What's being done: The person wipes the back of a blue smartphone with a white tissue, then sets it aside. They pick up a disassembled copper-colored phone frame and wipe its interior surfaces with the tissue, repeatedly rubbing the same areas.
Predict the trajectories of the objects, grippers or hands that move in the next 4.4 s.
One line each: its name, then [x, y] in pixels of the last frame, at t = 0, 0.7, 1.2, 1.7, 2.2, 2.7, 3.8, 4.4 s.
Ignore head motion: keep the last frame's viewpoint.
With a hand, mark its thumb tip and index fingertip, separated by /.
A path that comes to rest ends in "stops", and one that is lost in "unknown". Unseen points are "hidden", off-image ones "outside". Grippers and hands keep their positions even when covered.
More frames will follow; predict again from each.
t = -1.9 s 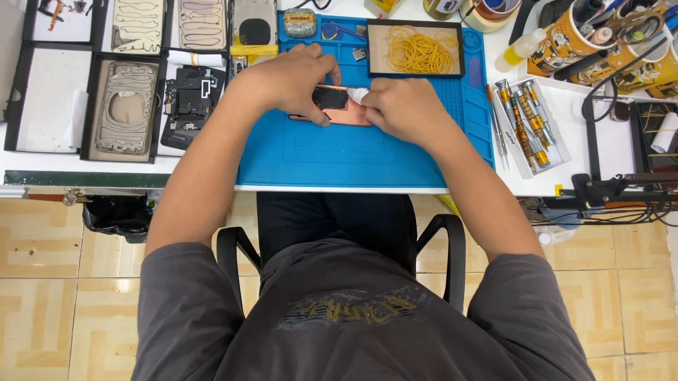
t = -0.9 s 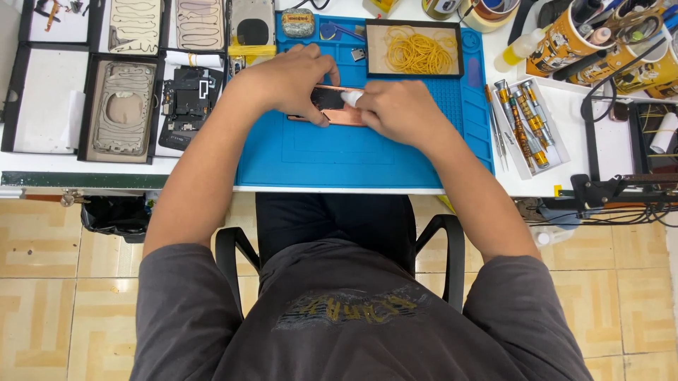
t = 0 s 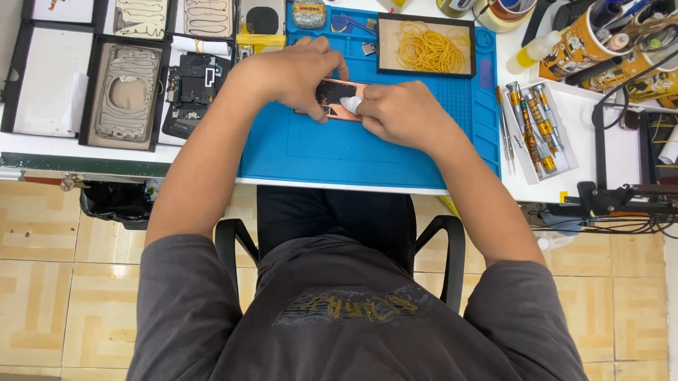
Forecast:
white tissue: [351, 104] [344, 104] [372, 76] outside outside [400, 51] [369, 96] [366, 100]
right hand: [365, 113]/[364, 112] [362, 115]/[362, 118] [387, 90]/[386, 98] outside outside [415, 62]/[409, 76] [381, 108]/[384, 117] [380, 109]/[371, 110]

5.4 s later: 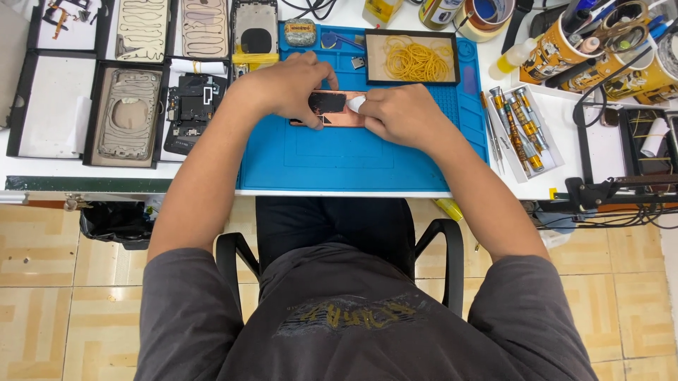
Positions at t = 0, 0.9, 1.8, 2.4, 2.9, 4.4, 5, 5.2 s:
right hand: [366, 111]/[360, 111] [365, 112]/[372, 120] stops

